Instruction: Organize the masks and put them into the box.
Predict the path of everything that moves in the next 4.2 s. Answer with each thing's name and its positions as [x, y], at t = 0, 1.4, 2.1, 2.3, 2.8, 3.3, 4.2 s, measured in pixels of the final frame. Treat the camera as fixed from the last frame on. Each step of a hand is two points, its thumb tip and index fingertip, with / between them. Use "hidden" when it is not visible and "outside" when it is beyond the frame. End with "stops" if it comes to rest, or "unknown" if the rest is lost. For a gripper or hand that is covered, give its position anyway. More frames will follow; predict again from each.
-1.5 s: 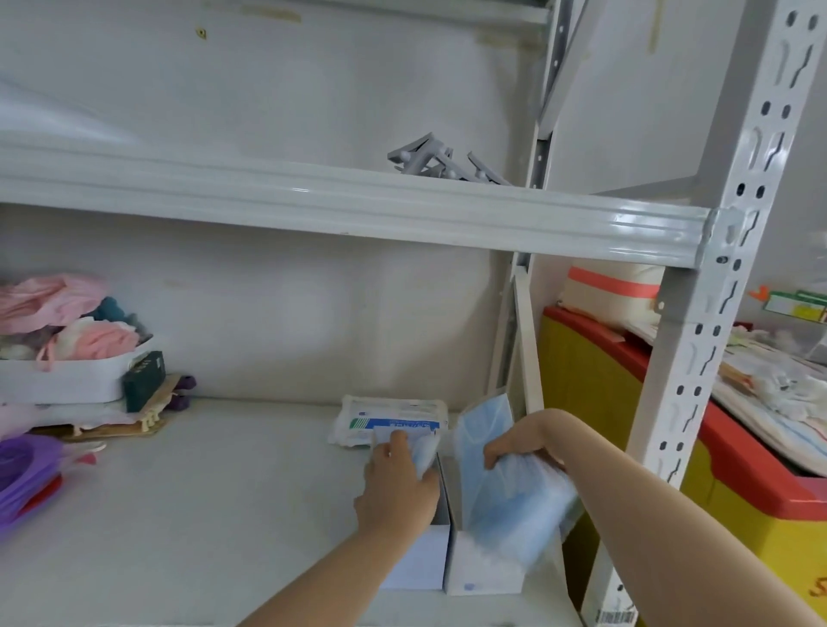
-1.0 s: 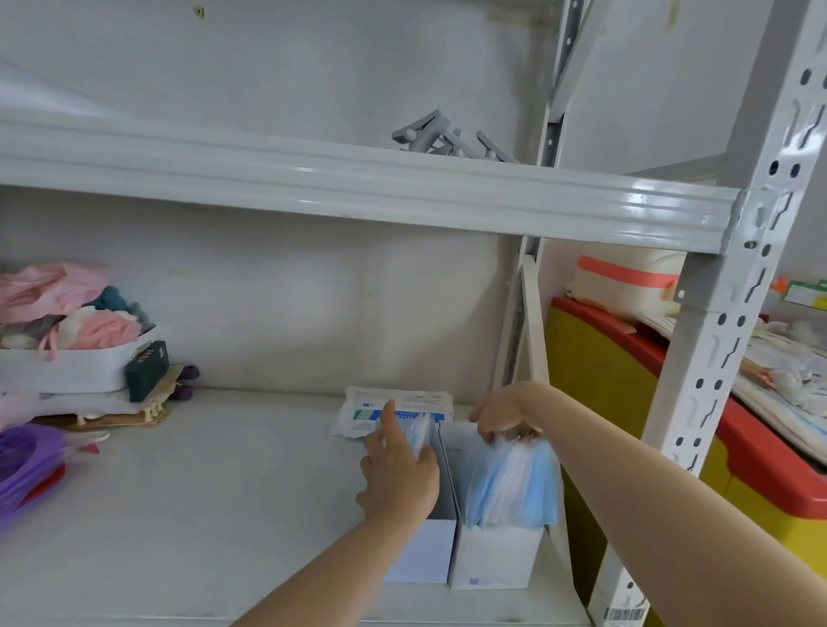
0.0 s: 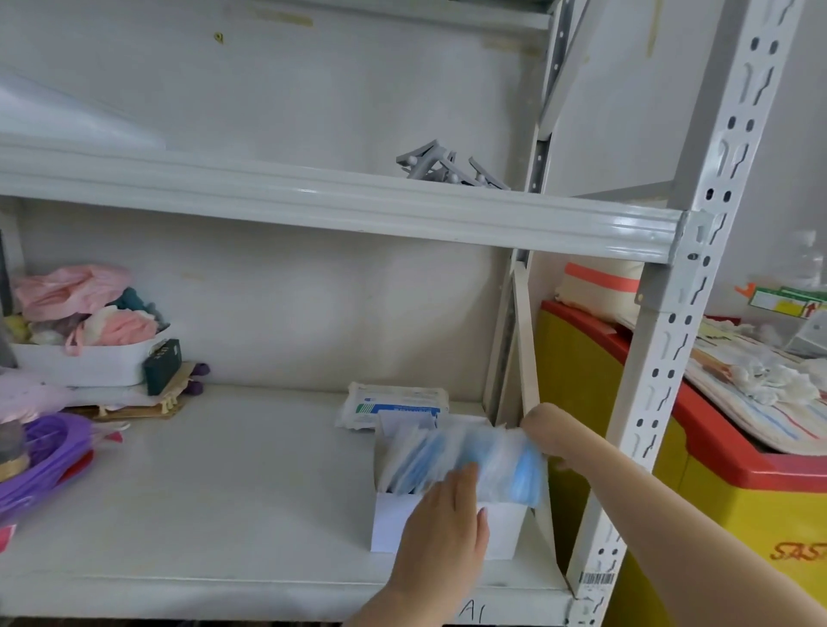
bunch of blue wrapped masks: [517, 469] [507, 459] [510, 456] [500, 447] [528, 373] [469, 349] [413, 435]
bunch of white wrapped masks: hidden [464, 446] [464, 452] [462, 449] [484, 459] stops
left hand: [498, 540]/[490, 489] [481, 447]/[459, 425] [466, 449]/[453, 430] [465, 450]/[454, 432] [439, 436]/[451, 400] [395, 446]/[374, 394] [382, 413]/[400, 423]
right hand: [532, 423]/[530, 429] [512, 458]/[524, 440] [501, 467]/[545, 428] [491, 458]/[515, 446] [537, 400]/[546, 384] [477, 374]/[481, 367] [396, 460]/[422, 402]

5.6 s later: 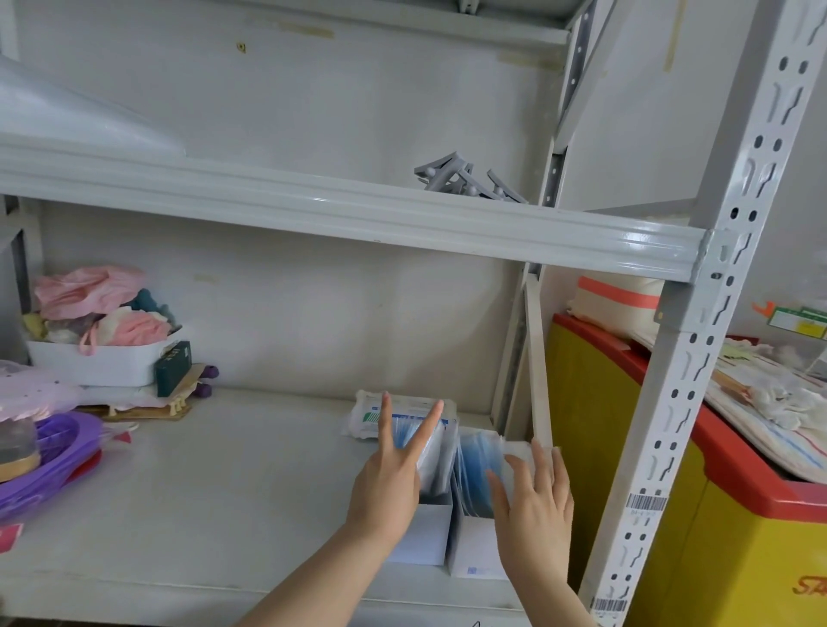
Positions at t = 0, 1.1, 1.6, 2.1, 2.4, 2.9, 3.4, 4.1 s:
small bunch of blue wrapped masks: [479, 472] [479, 472] [479, 472] [449, 473] [447, 472] [455, 478] [468, 477] [484, 472]
left hand: [397, 473]/[432, 398] [472, 464]/[427, 439] [456, 472]/[427, 437] [452, 470]/[426, 442] [451, 471]/[426, 442] [448, 476]/[425, 448] [436, 463]/[424, 443] [415, 466]/[424, 430]
right hand: [491, 474]/[505, 458] [471, 516]/[520, 458] [479, 489]/[508, 455] [466, 502]/[455, 459] [463, 543]/[473, 507] [456, 489]/[483, 486] [472, 467]/[482, 475] [473, 477]/[490, 489]

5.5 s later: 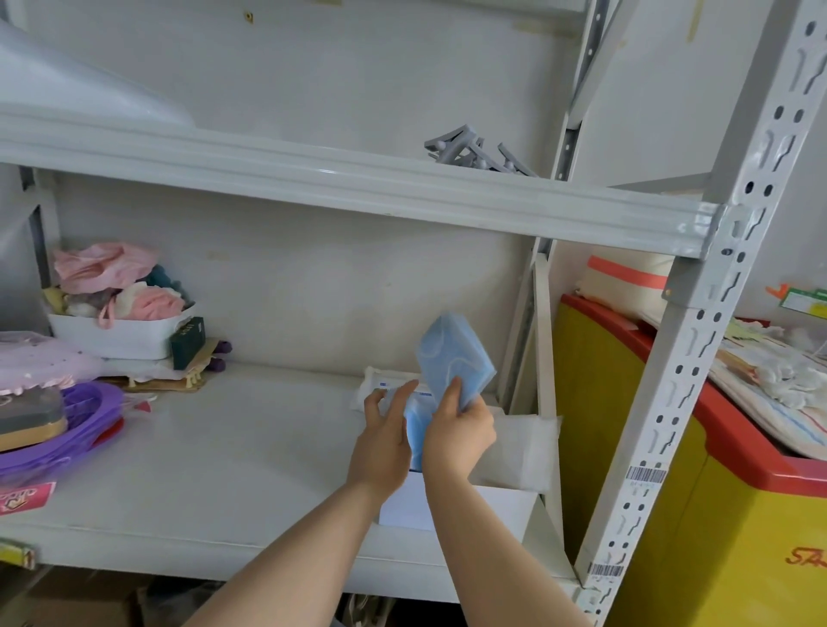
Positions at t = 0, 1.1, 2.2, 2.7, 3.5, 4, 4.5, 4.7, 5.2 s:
small bunch of blue wrapped masks: [455, 361] [457, 428] hidden hidden hidden hidden hidden hidden hidden
white wrapped mask: hidden hidden [464, 424] [455, 418] [508, 394] hidden hidden hidden hidden
left hand: [401, 425]/[412, 384] [436, 430]/[416, 392] [421, 427]/[410, 393] [430, 436]/[411, 394] [420, 437]/[411, 396] [434, 407]/[424, 380] [398, 400]/[367, 360] [395, 400]/[353, 374] [395, 400]/[382, 396]
right hand: [463, 378]/[443, 408] [452, 444]/[460, 434] [438, 426]/[456, 425] [455, 425]/[447, 457] [512, 413]/[511, 417] [455, 430]/[451, 395] [430, 472]/[436, 416] [447, 484]/[426, 429] [431, 454]/[452, 409]

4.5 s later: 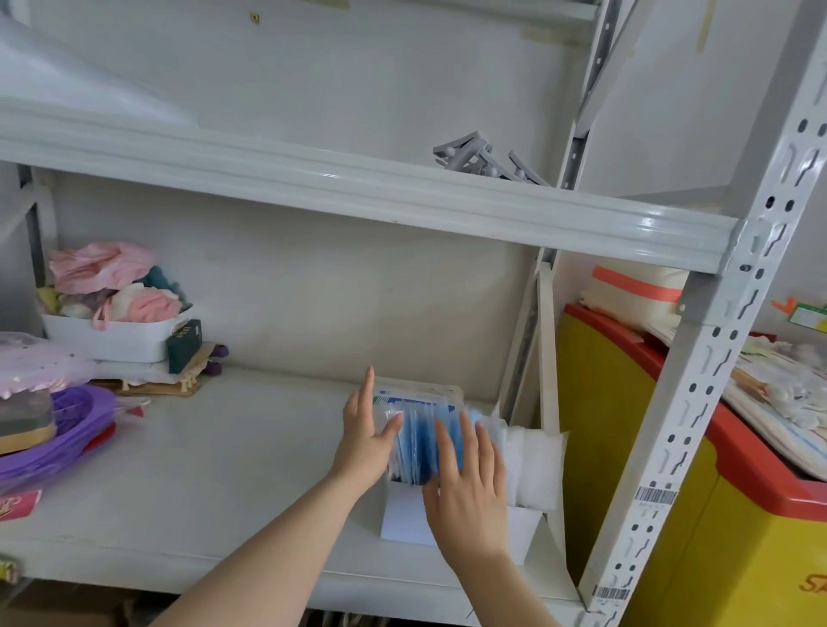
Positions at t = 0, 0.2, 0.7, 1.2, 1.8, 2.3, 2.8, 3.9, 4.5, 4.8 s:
bunch of blue wrapped masks: [426, 442] [432, 443] [432, 440] [438, 440] [440, 443] [436, 443] [431, 443] [445, 447] [445, 446] [453, 443]
white wrapped mask: hidden hidden hidden hidden hidden hidden [446, 437] [578, 412] [539, 457] hidden
left hand: [399, 412]/[368, 369] [397, 412]/[354, 383] [397, 411]/[383, 406] [385, 415]/[386, 383] [419, 420]/[404, 422] [384, 430]/[387, 433] [378, 427]/[382, 436] [376, 431]/[378, 443] [380, 430]/[383, 439] [389, 421]/[388, 444]
right hand: [431, 487]/[439, 429] [449, 500]/[428, 442] [433, 468]/[454, 422] [416, 458]/[457, 443] [419, 474]/[462, 438] [446, 460]/[465, 439] [438, 465]/[467, 421] [593, 457]/[606, 443] [521, 476]/[524, 478] [409, 461]/[398, 436]

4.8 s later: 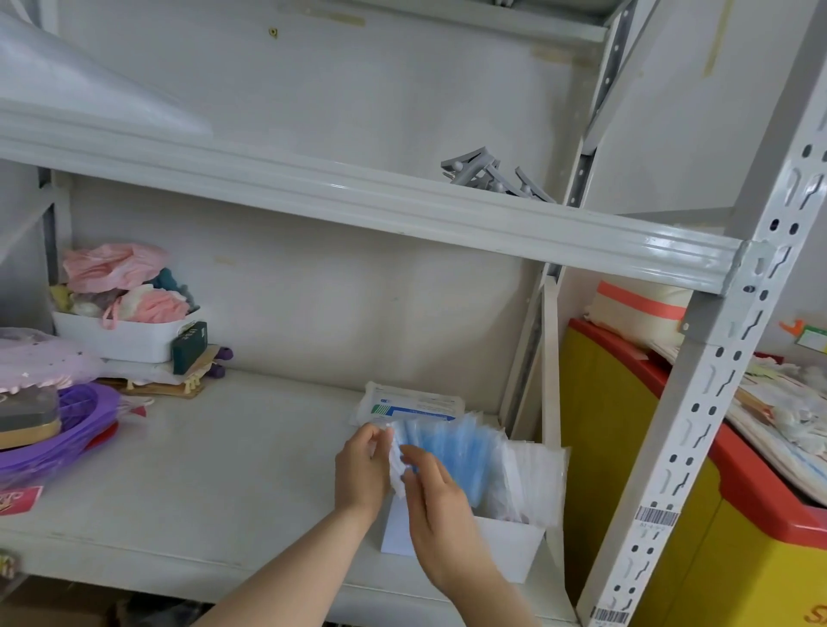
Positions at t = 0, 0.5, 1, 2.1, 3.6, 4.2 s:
pale blue cardboard box: [399, 527] [399, 527] [399, 527] [399, 527] [414, 514] [413, 523]
bunch of blue wrapped masks: [452, 455] [459, 453] hidden [448, 454] [419, 448] [408, 436]
bunch of white wrapped masks: [531, 481] [531, 481] [531, 481] [496, 464] [523, 476] [523, 476]
white wrapped mask: [394, 455] [395, 452] [435, 393] hidden hidden hidden
left hand: [389, 430]/[387, 453] [385, 439]/[391, 443] [441, 408]/[448, 395] [466, 464]/[454, 401] [393, 486]/[382, 460] [402, 487]/[400, 488]
right hand: [407, 472]/[397, 445] [420, 466]/[398, 443] [441, 428]/[448, 418] [492, 445]/[502, 417] [434, 429]/[436, 416] [419, 430]/[429, 416]

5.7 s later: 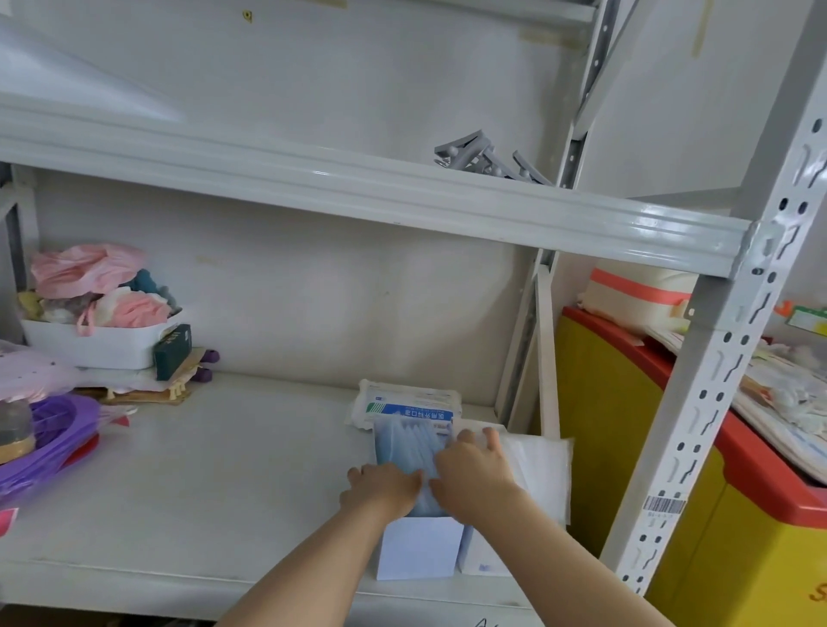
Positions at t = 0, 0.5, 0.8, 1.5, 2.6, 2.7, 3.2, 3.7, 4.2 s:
pale blue cardboard box: [419, 540] [437, 534] [437, 534] [437, 534] [437, 534] [437, 534] [437, 534] [439, 536] [439, 541]
white cardboard box: [481, 552] [481, 552] [481, 552] [481, 552] [481, 552] [481, 552] [508, 529] [512, 541] [507, 550]
bunch of blue wrapped masks: [413, 459] [430, 468] [413, 454] [412, 450] [411, 453] [410, 451] [433, 471] [449, 474] [452, 478]
bunch of white wrapped masks: [536, 473] [513, 481] [513, 463] [486, 452] [487, 453] [487, 452] [498, 471] [498, 471] [491, 487]
left hand: [415, 466]/[394, 486] [424, 446]/[407, 425] [473, 483]/[469, 465] [491, 497]/[472, 474] [470, 479]/[467, 446] [469, 481]/[469, 444] [419, 444]/[409, 412] [443, 453]/[430, 422] [445, 429]/[426, 397]
right hand: [442, 475]/[443, 455] [488, 468]/[515, 443] [504, 446]/[525, 428] [493, 485]/[511, 463] [477, 464]/[489, 451] [482, 475]/[487, 464] [513, 460]/[529, 453] [537, 505]/[535, 497] [470, 425]/[471, 422]

